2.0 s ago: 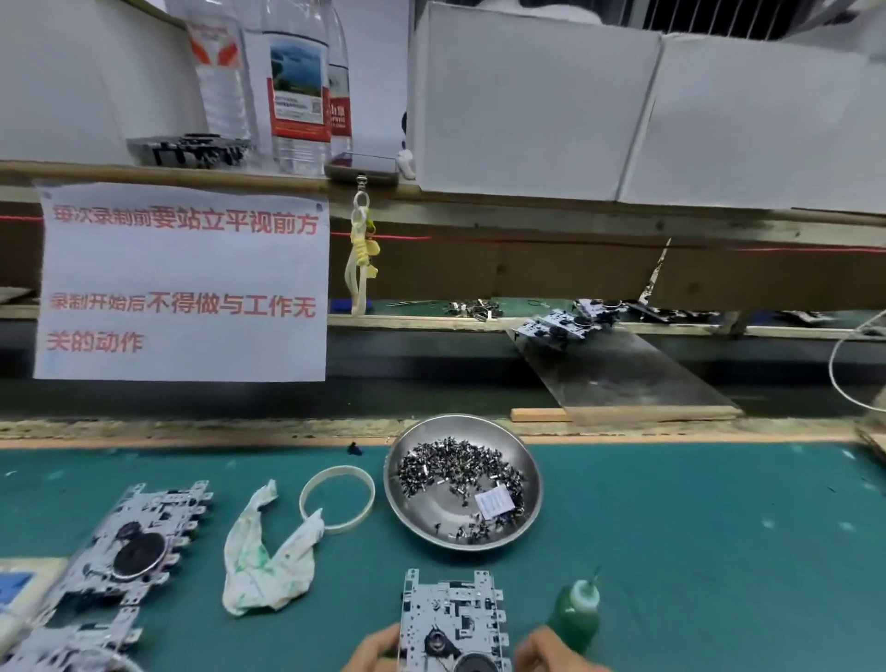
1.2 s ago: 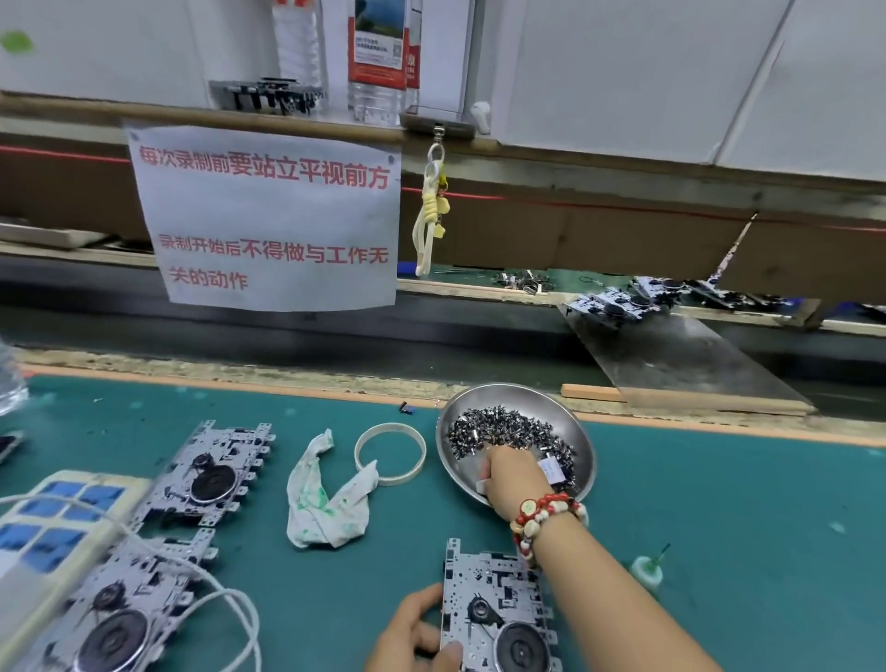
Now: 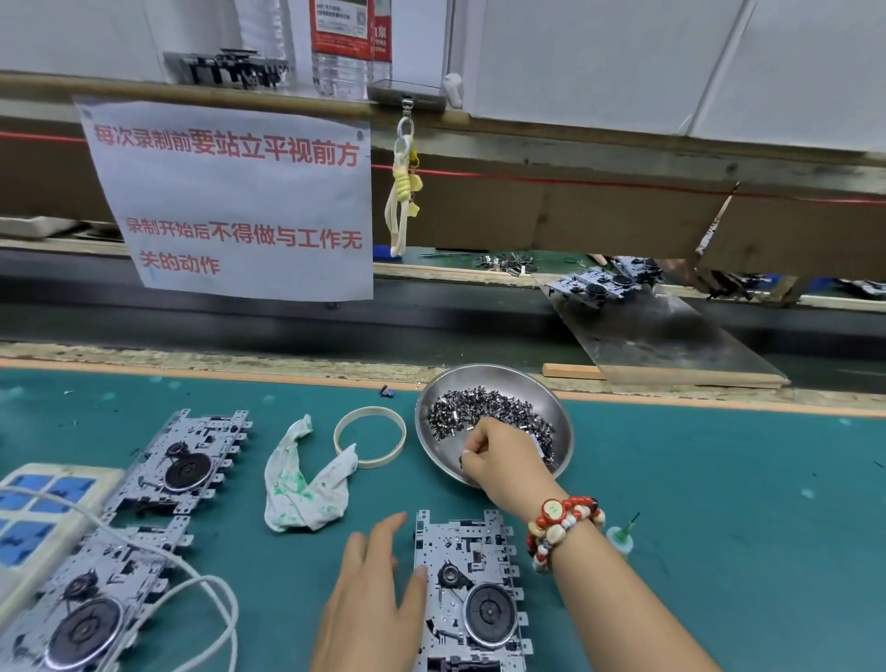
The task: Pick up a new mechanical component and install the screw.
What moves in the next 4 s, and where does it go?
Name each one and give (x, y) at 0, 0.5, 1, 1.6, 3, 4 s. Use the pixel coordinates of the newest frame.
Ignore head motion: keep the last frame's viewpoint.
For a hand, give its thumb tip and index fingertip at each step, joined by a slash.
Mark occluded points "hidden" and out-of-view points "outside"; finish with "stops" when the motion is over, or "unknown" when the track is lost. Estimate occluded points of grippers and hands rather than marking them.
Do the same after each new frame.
grey cassette mechanism with black flywheel: (469, 593) (476, 601) (460, 611) stops
small metal screw: hidden (473, 503) (479, 536) (477, 532) (471, 542) (473, 542)
left hand: (425, 540)/(410, 484) (465, 505)/(477, 484) (447, 517)/(463, 503) (476, 515)/(477, 516) (470, 528)/(477, 531) (468, 536)/(474, 548)
right hand: (468, 446)/(469, 452) (476, 509)/(468, 499) (482, 546)/(479, 537) (481, 545)/(476, 536) (475, 543)/(474, 546) (479, 558)/(472, 542)

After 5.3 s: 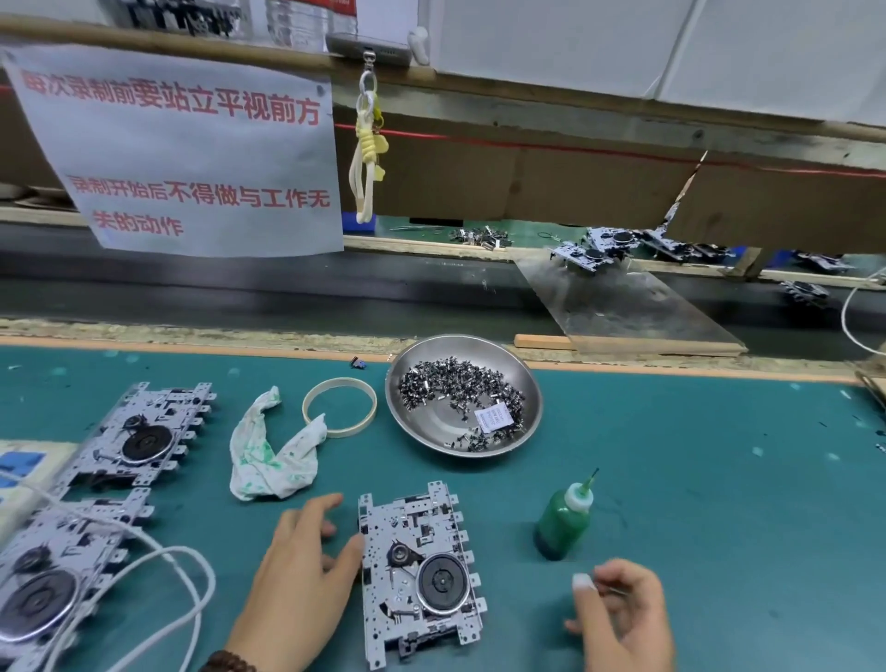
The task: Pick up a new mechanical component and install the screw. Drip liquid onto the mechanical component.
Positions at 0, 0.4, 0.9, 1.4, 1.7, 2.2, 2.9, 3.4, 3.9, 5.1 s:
grey cassette mechanism with black flywheel: (418, 571) (425, 565) (460, 559) stops
green squeeze bottle: (563, 521) (563, 512) (617, 507) (577, 483) (573, 482) (574, 486) (572, 487) (569, 488) (574, 491) (576, 490)
left hand: (367, 538)/(355, 495) (389, 553)/(382, 504) (426, 549)/(418, 510) (434, 551)/(417, 514) (435, 549)/(414, 502) stops
right hand: (573, 571)/(589, 567) (523, 520)/(544, 486) (605, 507)/(610, 488) (572, 474)/(584, 462) (577, 477)/(579, 473) (581, 478)/(582, 479) (572, 480)/(575, 483) (579, 483)/(579, 483) stops

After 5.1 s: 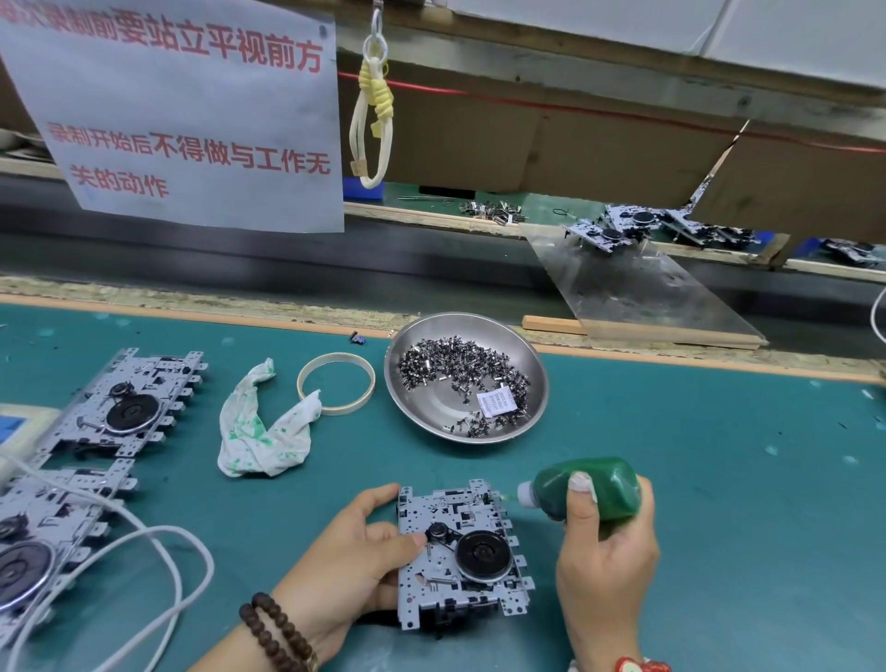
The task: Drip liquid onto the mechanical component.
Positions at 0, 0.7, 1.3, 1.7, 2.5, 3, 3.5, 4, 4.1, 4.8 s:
grey cassette mechanism with black flywheel: (461, 550) (461, 550) (461, 550) (479, 551) stops
green squeeze bottle: (583, 490) (582, 491) (586, 491) (588, 498) (557, 512) (555, 513) (559, 512) (557, 514) (557, 513) (654, 523)
left hand: (427, 540)/(409, 484) (426, 541)/(413, 486) (427, 543)/(412, 484) (444, 536)/(428, 472) (447, 527)/(445, 468) (447, 529)/(442, 466) (447, 527)/(441, 465) stops
right hand: (584, 484)/(589, 478) (585, 490)/(589, 485) (585, 486)/(590, 482) (600, 484)/(574, 484) (557, 492)/(540, 493) (548, 482)/(543, 493) (555, 482)/(546, 496) (560, 497)/(547, 498) (559, 495)/(548, 496) (675, 483)/(627, 511)

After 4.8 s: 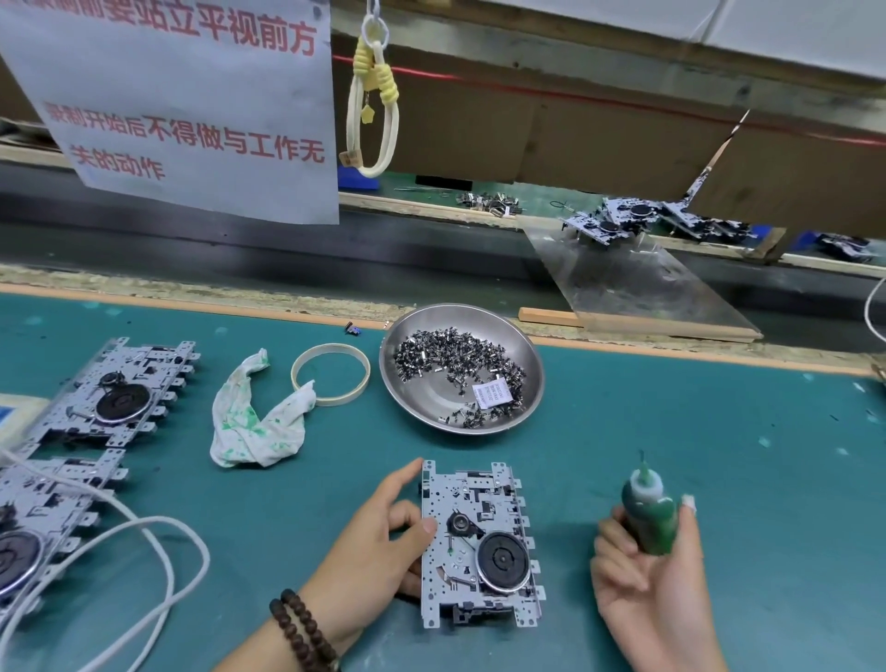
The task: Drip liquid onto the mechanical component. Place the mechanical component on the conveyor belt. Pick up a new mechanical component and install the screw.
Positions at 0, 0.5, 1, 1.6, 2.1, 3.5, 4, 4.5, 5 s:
grey cassette mechanism with black flywheel: (478, 543) (472, 531) (457, 482) (614, 330) (627, 280) (592, 255) stops
grey cassette mechanism with black flywheel: (116, 394) (116, 394) (116, 394) (116, 394) (116, 394) (116, 394) (158, 378) (176, 362) (357, 433)
green squeeze bottle: (648, 513) (597, 498) (560, 514) hidden hidden hidden hidden hidden hidden
left hand: (435, 519)/(429, 457) (431, 512)/(421, 459) (415, 458)/(404, 406) (575, 307)/(558, 269) (599, 295)/(609, 283) (186, 337)/(158, 289) (191, 391)/(116, 326) (205, 376)/(150, 312) (383, 464)/(353, 382)
right hand: (669, 473)/(621, 501) (604, 499)/(580, 492) (513, 553)/(544, 503) (654, 360)/(639, 367) (648, 299)/(635, 309) (238, 330)/(217, 306) (208, 423)/(184, 397) (421, 369)/(416, 353) (420, 390)/(417, 378)

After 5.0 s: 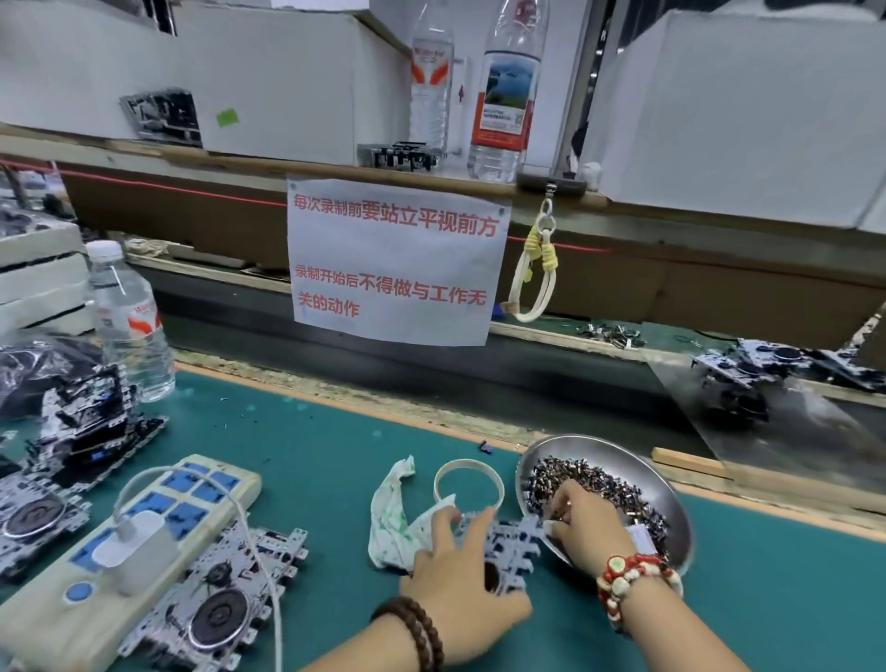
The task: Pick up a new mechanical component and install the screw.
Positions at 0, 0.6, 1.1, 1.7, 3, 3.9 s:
grey cassette mechanism with black flywheel: (487, 557) (525, 601) (530, 633) outside outside outside
small metal screw: hidden hidden (580, 564) (579, 599) (562, 608) (564, 614)
left hand: (529, 599)/(495, 504) (591, 667)/(530, 543) outside/(539, 566) (578, 671)/(543, 572) (563, 592)/(562, 611) (562, 594)/(561, 612)
right hand: (552, 522)/(551, 509) (585, 510)/(567, 513) (570, 559)/(571, 578) (577, 603)/(572, 607) (561, 611)/(559, 615) (563, 625)/(557, 619)

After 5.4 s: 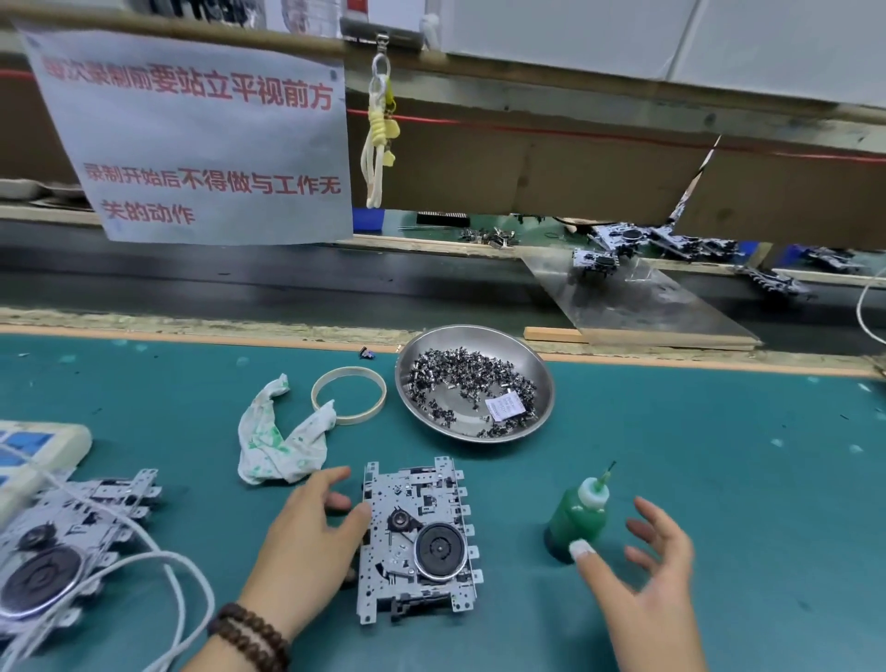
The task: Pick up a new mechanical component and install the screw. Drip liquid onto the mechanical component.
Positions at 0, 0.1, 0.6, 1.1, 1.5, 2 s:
grey cassette mechanism with black flywheel: (417, 540) (418, 540) (460, 554) (466, 551) stops
green squeeze bottle: (576, 520) (578, 519) (584, 474) (589, 454) (587, 461) (572, 464)
left hand: (368, 501)/(359, 468) (377, 498)/(375, 474) (418, 524)/(418, 500) (424, 525)/(417, 496) (424, 521)/(416, 486) (424, 521)/(416, 487)
right hand: (562, 546)/(615, 493) (546, 544)/(579, 491) (567, 471)/(572, 454) (586, 449)/(578, 440) (579, 454)/(579, 457) (564, 457)/(567, 460)

